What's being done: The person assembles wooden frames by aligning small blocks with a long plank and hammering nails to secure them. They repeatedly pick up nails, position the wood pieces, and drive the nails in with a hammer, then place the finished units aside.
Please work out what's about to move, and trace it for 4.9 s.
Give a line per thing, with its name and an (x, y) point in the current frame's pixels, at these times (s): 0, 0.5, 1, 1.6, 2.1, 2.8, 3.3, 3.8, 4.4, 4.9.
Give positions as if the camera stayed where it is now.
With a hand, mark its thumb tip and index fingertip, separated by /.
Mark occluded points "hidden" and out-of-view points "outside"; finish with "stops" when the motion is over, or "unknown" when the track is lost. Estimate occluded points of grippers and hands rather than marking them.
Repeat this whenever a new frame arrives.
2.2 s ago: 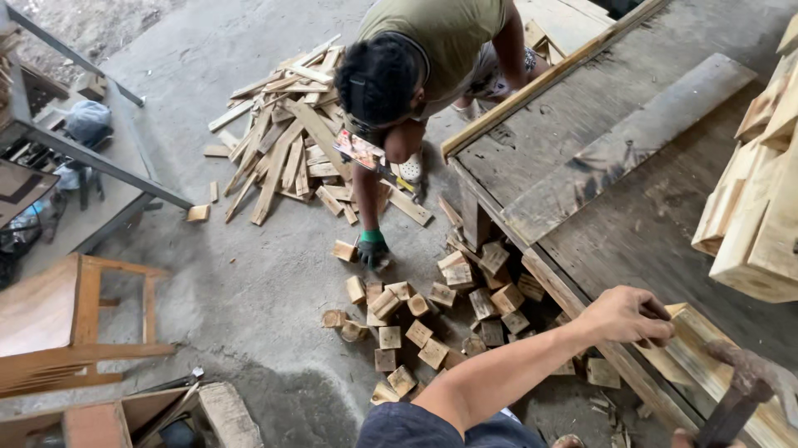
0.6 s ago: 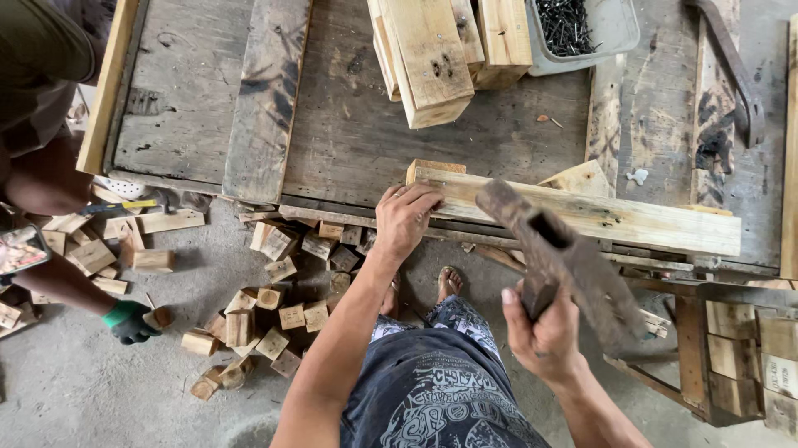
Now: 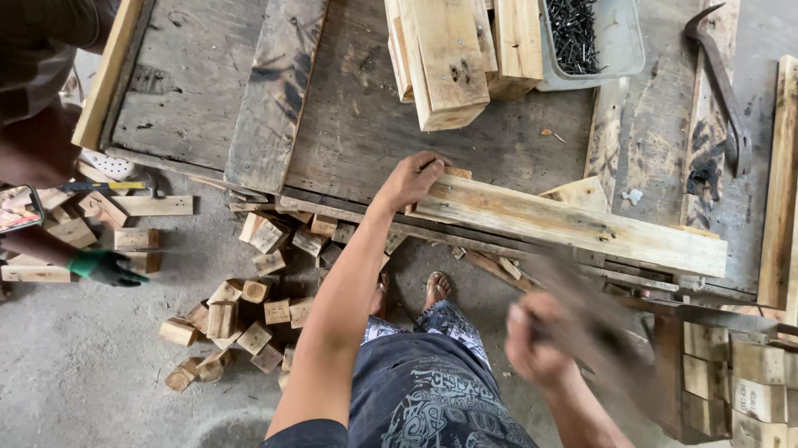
rusty claw hammer: (574, 326) (519, 269) (483, 243) (494, 238) (533, 306) (613, 372) (620, 362) (608, 365) (603, 355) (597, 355)
long pale plank with end blocks: (567, 224) (567, 224) (570, 222) (568, 224) (569, 230) (569, 230) (569, 230) (572, 235) (573, 238) (571, 249)
small pale wooden block: (580, 194) (580, 194) (580, 194) (580, 194) (580, 194) (543, 195) (520, 248) (542, 259) (558, 265) (558, 245)
left hand: (442, 160)/(446, 156) (443, 164)/(448, 165) (444, 154)/(450, 156) (444, 164)/(449, 165) (460, 170)/(458, 156) (522, 188)/(505, 174) (522, 203)/(511, 199) (528, 256)/(527, 205) (518, 269)/(552, 213) (523, 275)/(557, 225)
right hand: (517, 310)/(532, 301) (498, 278)/(511, 274) (477, 274)/(492, 266) (486, 279)/(502, 277) (523, 338)/(532, 334) (588, 392)/(593, 397) (599, 383)/(605, 387) (590, 389)/(596, 391) (582, 378)/(588, 383) (576, 373)/(582, 379)

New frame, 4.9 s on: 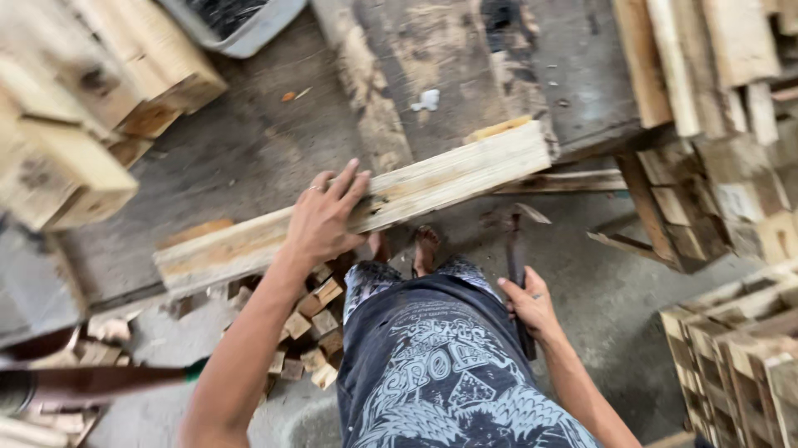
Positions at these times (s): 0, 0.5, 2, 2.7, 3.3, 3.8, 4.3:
rusty claw hammer: (515, 251) (524, 247) (500, 314) (500, 288) (519, 301) (510, 295) (501, 291)
small pale wooden block: (363, 199) (356, 177) (339, 183) stops
few dark nails: hidden hidden outside (291, 99) (314, 225) (298, 230) (304, 228)
left hand: (363, 238)/(364, 172) (364, 240)/(346, 169) outside (271, 71)/(283, 66) (303, 213)/(301, 202) (318, 219)/(307, 215) (329, 226)/(321, 217)
right hand: (499, 280)/(509, 281) (512, 278)/(520, 278) (472, 310)/(482, 316) (474, 314)/(483, 319) (501, 328)/(510, 329) (498, 325)/(506, 325) (491, 325)/(500, 326)

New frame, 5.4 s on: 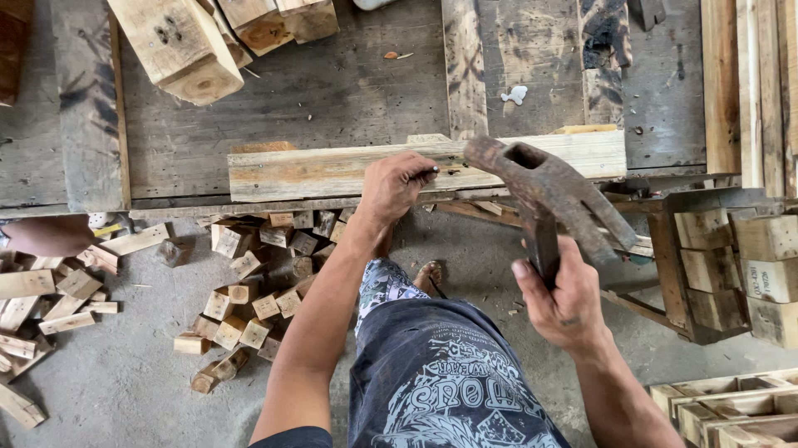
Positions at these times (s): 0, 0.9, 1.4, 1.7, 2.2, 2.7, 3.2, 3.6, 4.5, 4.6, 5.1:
rusty claw hammer: (539, 224) (518, 211) (531, 235) (530, 233) (528, 218) (554, 221) (596, 205) (657, 220) (536, 228) (538, 229) (658, 212)
long pale plank with end blocks: (428, 167) (428, 167) (422, 168) (431, 168) (433, 172) (428, 175) (418, 177) stops
left hand: (433, 175)/(435, 167) (426, 167)/(431, 153) (434, 146)/(416, 148) (437, 150)/(422, 151) (439, 149)/(422, 154) (432, 148)/(408, 155) (437, 156)/(409, 169) (435, 155)/(408, 167) (443, 148)/(426, 160) stops
right hand: (518, 265)/(527, 254) (507, 252)/(520, 250) (519, 275)/(524, 277) (518, 274)/(522, 274) (515, 263)/(523, 259) (536, 259)/(540, 258) (575, 244)/(576, 242) (619, 257)/(622, 254) (526, 271)/(538, 264) (527, 272)/(540, 264) (548, 260)/(554, 251)

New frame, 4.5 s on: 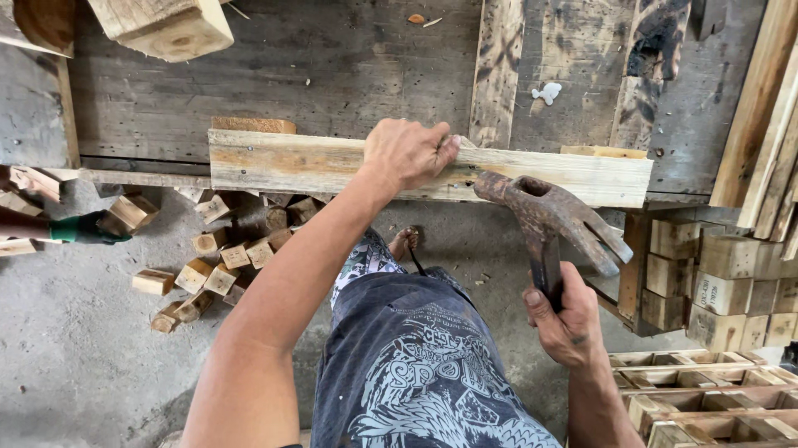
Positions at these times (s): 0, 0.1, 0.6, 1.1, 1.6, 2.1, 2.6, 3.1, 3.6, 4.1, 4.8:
rusty claw hammer: (544, 246) (545, 247) (687, 278) (728, 390) (665, 383) (507, 230) (497, 221) (527, 262) (522, 246) (567, 224) (644, 251)
long pale plank with end blocks: (430, 172) (430, 170) (429, 168) (427, 163) (426, 164) (426, 160) (428, 152) (432, 166) (432, 166) (432, 166) (424, 169)
few dark nails: hidden hidden hidden hidden hidden hidden hidden (409, 107) (451, 140) (451, 150) hidden
left hand: (459, 139)/(435, 145) (458, 137)/(436, 144) (459, 130)/(435, 143) (461, 133)/(442, 142) (458, 127)/(439, 140) (462, 127)/(446, 138) (450, 102)/(433, 103) (419, 123)/(414, 106) (459, 144)/(465, 135) (445, 151)/(468, 123) (405, 129)/(400, 80)
right hand: (527, 291)/(538, 282) (527, 291)/(540, 282) (559, 297)/(566, 287) (568, 304)/(572, 298) (549, 299)/(554, 290) (499, 258)/(515, 256) (487, 255)/(501, 255) (501, 291)/(508, 295) (494, 280)/(501, 284) (522, 271)/(531, 270) (540, 258)/(551, 244)

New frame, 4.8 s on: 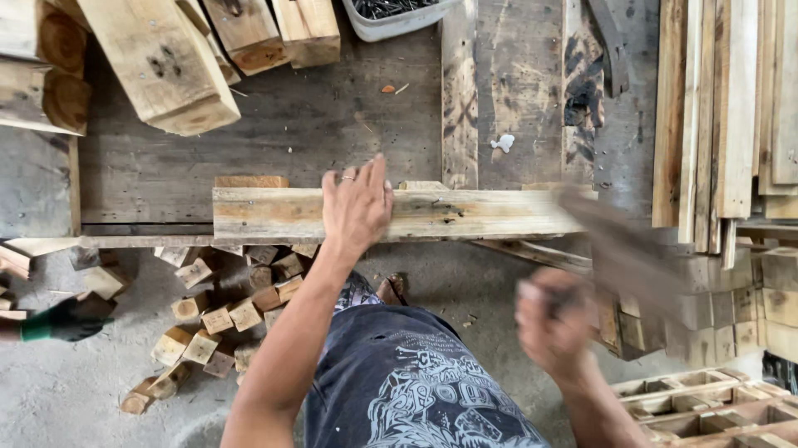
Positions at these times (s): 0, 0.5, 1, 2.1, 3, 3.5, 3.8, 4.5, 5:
rusty claw hammer: (598, 268) (519, 256) (479, 247) (634, 341) (605, 244) (568, 223) (560, 211) (584, 225) (593, 223)
long pale plank with end blocks: (405, 214) (406, 210) (405, 211) (404, 216) (421, 197) outside (419, 43) (376, 198) (413, 218)
small pale wooden block: (424, 185) (424, 185) (424, 185) (424, 185) (419, 159) outside (387, 22) (381, 162) (408, 191)
left hand: (385, 182)/(378, 142) (386, 184)/(376, 147) (387, 184)/(376, 145) (389, 198)/(379, 158) (369, 232)/(378, 180) (397, 127)/(337, 69) (406, 137)/(359, 81) (307, 243)/(316, 180) (374, 161)/(379, 114)
right hand: (515, 283)/(523, 269) (482, 273)/(498, 257) (467, 279)/(484, 263) (519, 291)/(532, 293) (534, 277)/(545, 278) (529, 251)/(536, 257) (528, 246)/(536, 247) (548, 251)/(556, 255) (553, 244)/(562, 247)

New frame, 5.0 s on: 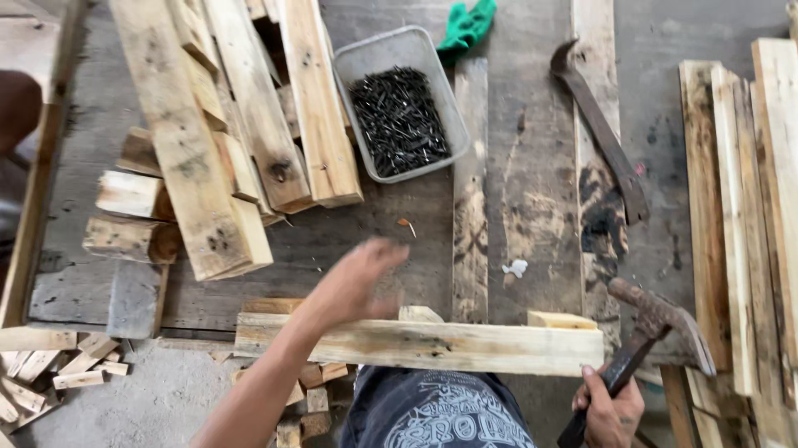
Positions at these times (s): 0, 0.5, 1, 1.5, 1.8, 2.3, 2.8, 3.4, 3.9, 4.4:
rusty claw hammer: (632, 351) (608, 400) (601, 409) (589, 411) (601, 412) (659, 428) (602, 389) (622, 389) (632, 386) (645, 394)
few dark nails: hidden hidden (501, 328) (511, 327) (520, 329) (539, 328) (534, 330) hidden hidden hidden
left hand: (391, 289)/(398, 248) (391, 128)/(389, 130) (506, 327)/(512, 318) (525, 331)/(529, 323) (532, 328)/(536, 324) (549, 330)/(552, 326) (547, 331)/(551, 327) (504, 364)/(533, 302) stops
right hand: (587, 368)/(597, 373) (566, 408)/(577, 415) (560, 422)/(569, 431) (560, 429)/(568, 436) (574, 433)/(580, 433) outside (597, 431)/(609, 431) (612, 425)/(627, 427) (625, 425)/(637, 428) (632, 428)/(648, 429)

